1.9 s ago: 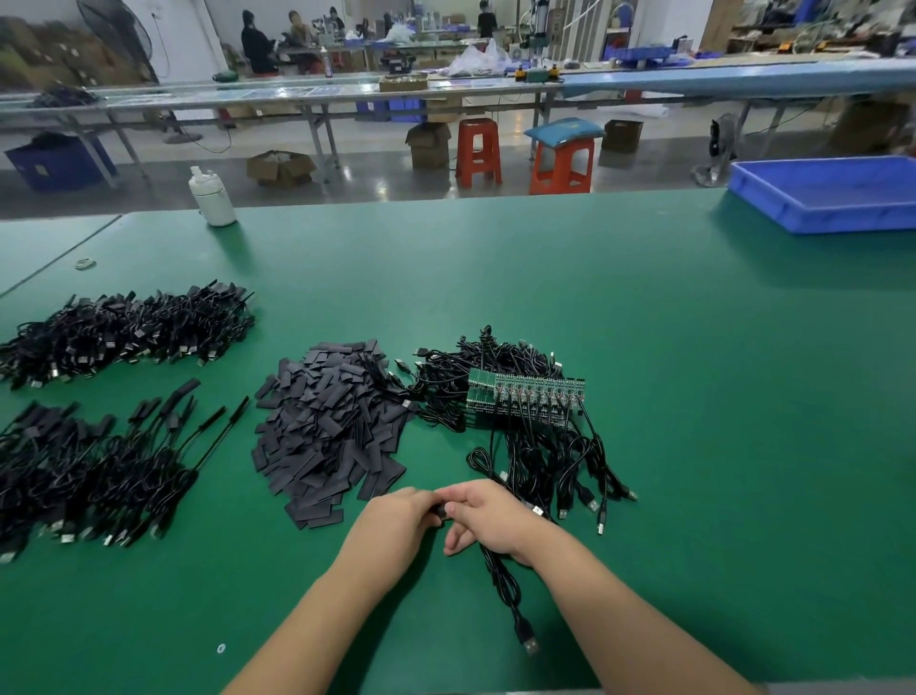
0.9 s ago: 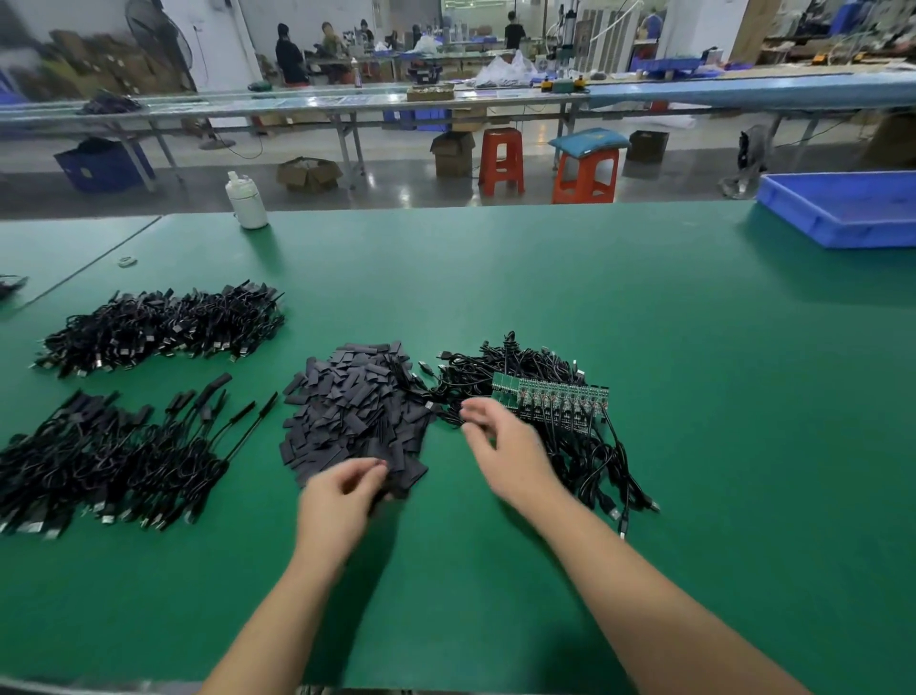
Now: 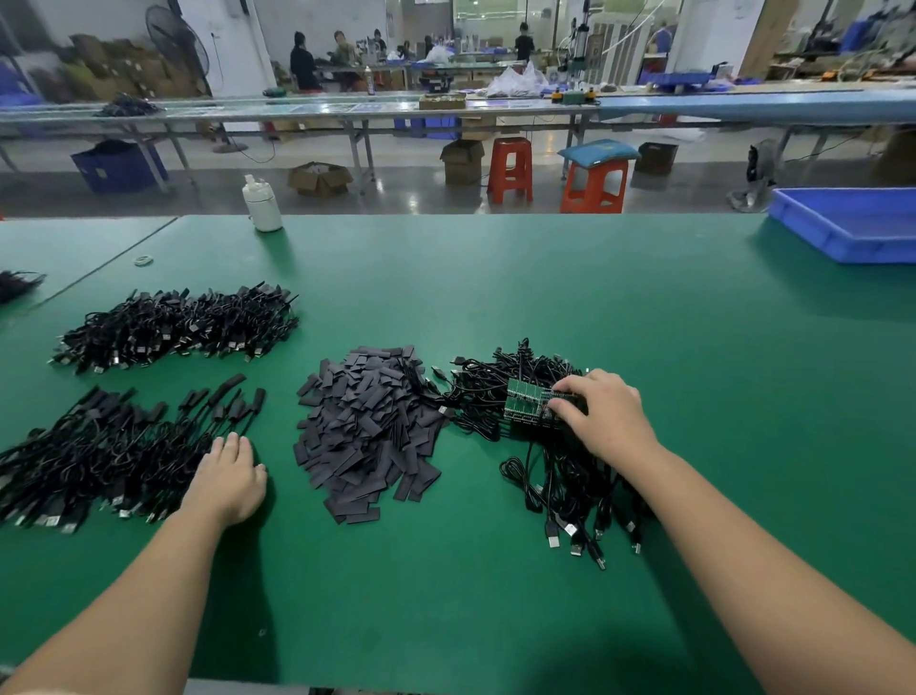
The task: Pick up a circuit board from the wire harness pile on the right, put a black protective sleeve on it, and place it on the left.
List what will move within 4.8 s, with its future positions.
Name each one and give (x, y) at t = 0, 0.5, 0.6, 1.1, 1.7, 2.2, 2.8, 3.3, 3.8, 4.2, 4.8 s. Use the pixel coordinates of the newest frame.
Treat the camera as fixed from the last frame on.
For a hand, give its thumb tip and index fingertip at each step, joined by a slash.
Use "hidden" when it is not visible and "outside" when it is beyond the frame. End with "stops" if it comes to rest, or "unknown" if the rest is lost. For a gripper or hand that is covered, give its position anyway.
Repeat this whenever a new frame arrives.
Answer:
black USB cable with sleeved circuit board: (242, 434) (248, 452) stops
black USB cable with circuit board: hidden hidden hidden (534, 441) (505, 470) (522, 543) (538, 557) (549, 565) stops
flat black protective sleeve: hidden hidden hidden hidden hidden hidden (415, 470) (430, 456) (465, 503) stops
green circuit board panel with black cables: (551, 404) (552, 406) (553, 405) (553, 400) (569, 411) stops
left hand: (256, 460)/(235, 436) (454, 404)/(458, 389) (524, 418)/(519, 396) (536, 407)/(529, 431) (496, 395)/(494, 394) (420, 448)/(419, 458) (420, 463)/(417, 463) (435, 459)/(441, 444) (457, 509)/(465, 489) (468, 512)/(474, 495) (462, 516)/(474, 495)
right hand: (552, 397)/(551, 390) (546, 393)/(539, 397) (544, 394)/(537, 400) (547, 395)/(539, 403) (506, 390)/(480, 409) (485, 453)/(469, 467) (503, 487)/(494, 509) (496, 493)/(491, 515) (499, 492)/(486, 499) (500, 494)/(486, 504) (498, 493)/(493, 513)

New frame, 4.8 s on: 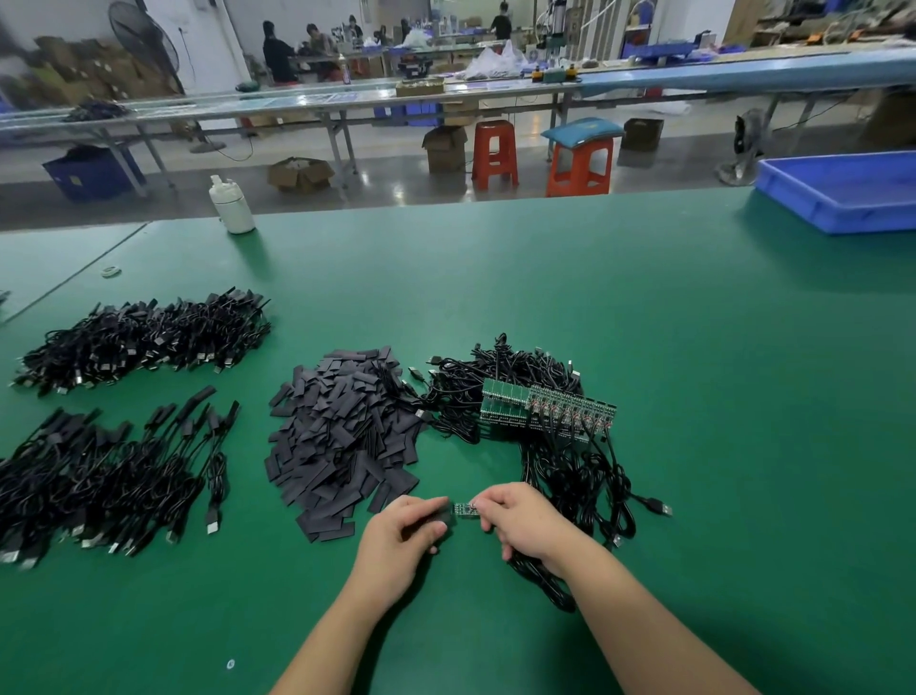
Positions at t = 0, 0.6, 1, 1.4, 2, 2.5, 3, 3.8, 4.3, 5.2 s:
black USB cable with circuit board: (530, 566) (531, 568) (534, 574) (520, 581) (511, 591) (513, 591) (518, 591) (502, 552) (484, 524) (217, 440)
flat black protective sleeve: (444, 513) (442, 513) (444, 526) (430, 524) (443, 528) (446, 534) (458, 530) (473, 463) (481, 428) (223, 414)
left hand: (440, 526)/(451, 504) (443, 528)/(450, 506) (450, 536)/(457, 512) (439, 531)/(445, 499) (445, 519)/(455, 512) (445, 534)/(456, 525) (459, 526)/(469, 510) (459, 474)/(447, 450) (479, 502)/(486, 509) (229, 485)/(231, 449)
right hand: (476, 500)/(472, 522) (477, 503)/(470, 520) (479, 507)/(472, 518) (463, 510)/(456, 527) (456, 518)/(445, 536) (456, 527)/(441, 544) (477, 525)/(446, 523) (476, 482)/(458, 478) (472, 444)/(461, 442) (548, 407)/(554, 380)

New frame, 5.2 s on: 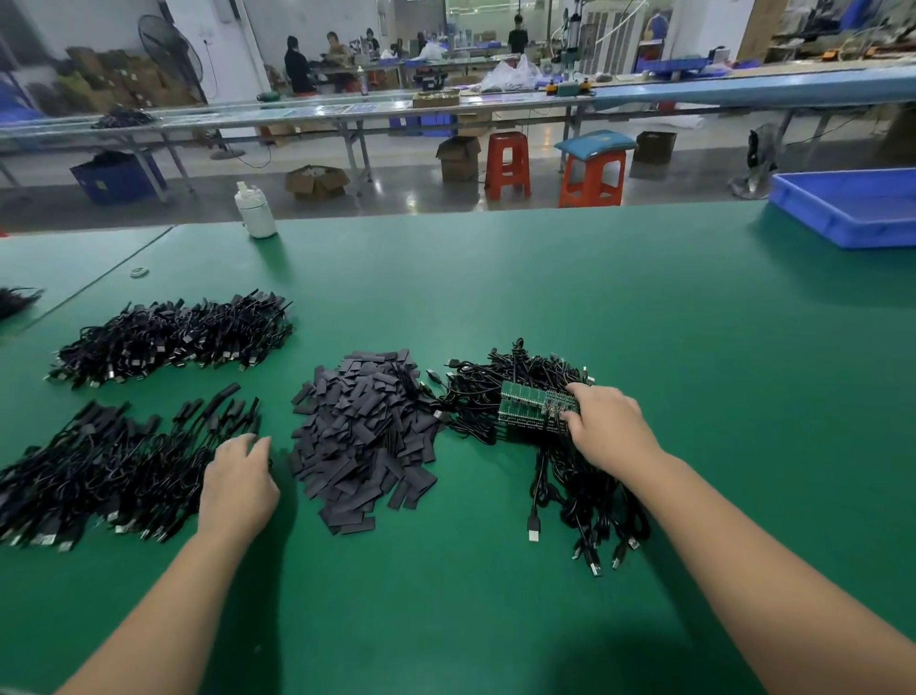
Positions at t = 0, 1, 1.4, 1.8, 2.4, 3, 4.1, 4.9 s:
black USB cable with circuit board: (248, 433) (259, 463) stops
black USB cable with circuit board: hidden hidden hidden (554, 448) (483, 442) (509, 500) (539, 549) (533, 540)
flat black protective sleeve: hidden hidden hidden hidden hidden hidden (458, 473) (469, 498)
left hand: (254, 478)/(256, 444) (556, 411)/(551, 396) (550, 408)/(547, 421) (545, 404)/(543, 424) (492, 381)/(493, 380) (462, 438)/(468, 434) (448, 471)/(461, 468) (462, 502)/(471, 492)
right hand: (565, 410)/(570, 383) (560, 399)/(555, 402) (563, 396)/(559, 402) (563, 392)/(556, 402) (569, 387)/(561, 370) (480, 451)/(466, 465) (508, 490)/(497, 477) (509, 501)/(494, 498)

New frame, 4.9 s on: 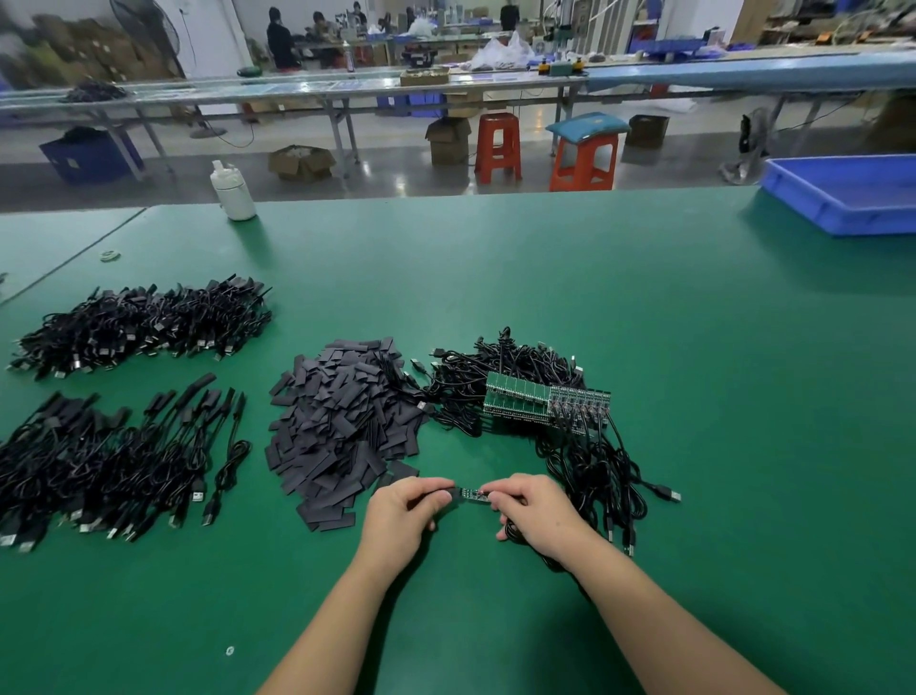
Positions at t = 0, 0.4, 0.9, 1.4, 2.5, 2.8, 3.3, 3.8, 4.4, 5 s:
black USB cable with circuit board: (518, 535) (518, 537) (518, 537) (517, 538) (514, 538) (515, 538) (518, 538) (454, 509) (231, 444) (223, 440)
flat black protective sleeve: (452, 493) (451, 498) (456, 504) (474, 501) (482, 495) (478, 488) (477, 476) (476, 410) (251, 385) (226, 401)
left hand: (446, 497)/(454, 487) (450, 502)/(456, 487) (458, 515)/(463, 492) (479, 497)/(478, 488) (483, 497)/(478, 491) (476, 495)/(477, 459) (451, 492)/(449, 475) (461, 507)/(453, 484) (227, 445)/(215, 442) (235, 481)/(243, 454)
right hand: (494, 495)/(479, 491) (492, 498)/(477, 495) (491, 498)/(479, 497) (487, 500)/(476, 497) (492, 494)/(478, 479) (492, 496)/(479, 476) (488, 492)/(483, 485) (466, 426)/(458, 424) (470, 509)/(465, 477) (467, 513)/(462, 484)

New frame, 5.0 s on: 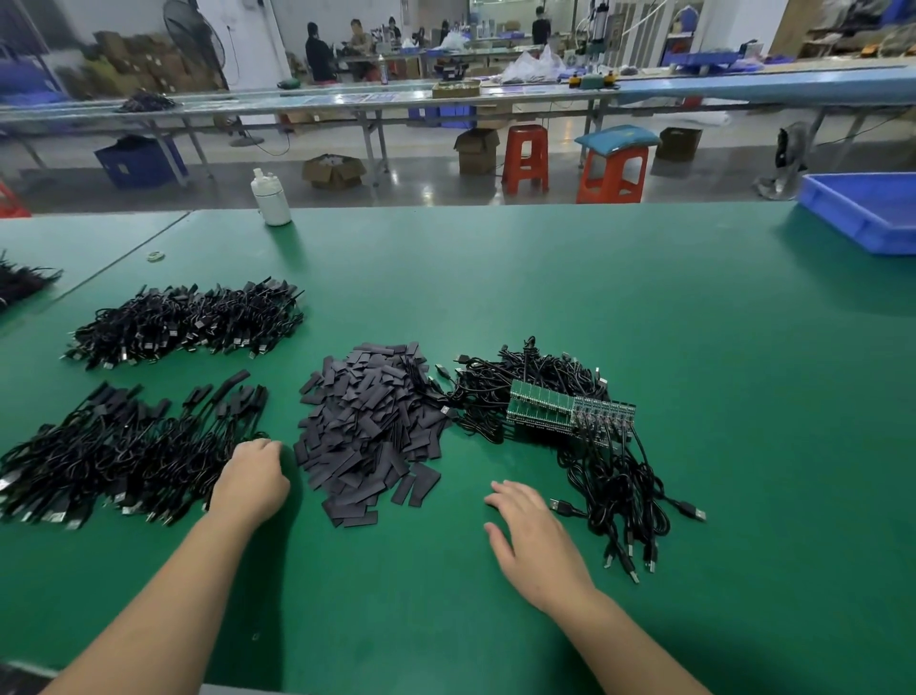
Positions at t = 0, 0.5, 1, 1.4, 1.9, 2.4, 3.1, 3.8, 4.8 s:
black USB cable with circuit board: (255, 434) (235, 431) hidden hidden hidden hidden hidden hidden hidden
black USB cable with circuit board: hidden hidden hidden hidden (582, 458) (457, 426) (529, 540) (548, 569) (560, 576)
flat black protective sleeve: hidden hidden hidden hidden hidden hidden hidden (434, 478) (483, 499)
left hand: (264, 475)/(273, 449) (230, 468)/(254, 438) (466, 406)/(484, 395) (588, 420)/(571, 414) (581, 408)/(571, 432) (475, 361)/(466, 375) (449, 438)/(456, 451) (425, 467)/(426, 469) (475, 503)/(483, 495)
right hand: (487, 518)/(483, 490) (487, 518)/(482, 492) (538, 441)/(526, 436) (591, 402)/(585, 402) (595, 393)/(589, 401) (611, 394)/(600, 380) (490, 455)/(473, 465) (513, 492)/(506, 475) (528, 506)/(505, 506)

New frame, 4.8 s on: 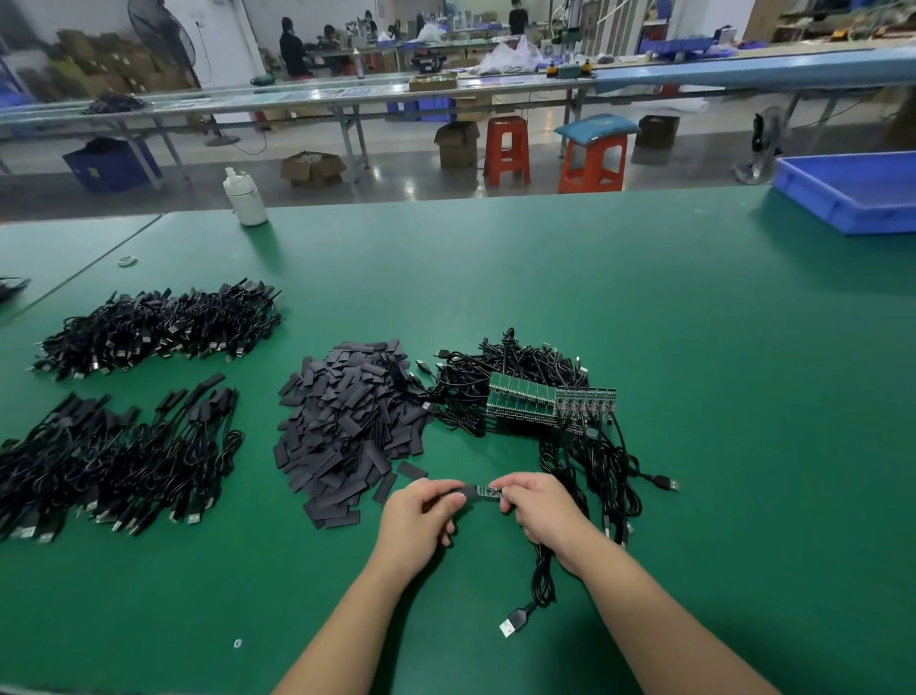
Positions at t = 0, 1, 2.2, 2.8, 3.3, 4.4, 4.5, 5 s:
black USB cable with circuit board: (544, 566) (546, 572) (545, 574) (545, 575) (544, 577) (511, 525) (505, 522) (390, 470)
flat black protective sleeve: (465, 493) (458, 504) (472, 505) (480, 501) (490, 501) (507, 433) (517, 425) (360, 410)
left hand: (457, 498)/(465, 489) (466, 509)/(466, 493) (478, 510)/(481, 497) (481, 503)/(487, 490) (488, 500)/(493, 493) (481, 482)/(500, 501) (491, 494)/(505, 510) (409, 472)/(405, 443)
right hand: (510, 498)/(488, 499) (496, 494)/(478, 498) (492, 498)/(476, 498) (494, 499)/(473, 500) (501, 500)/(490, 475) (505, 455)/(495, 451) (504, 444)/(499, 438) (475, 481)/(482, 455)

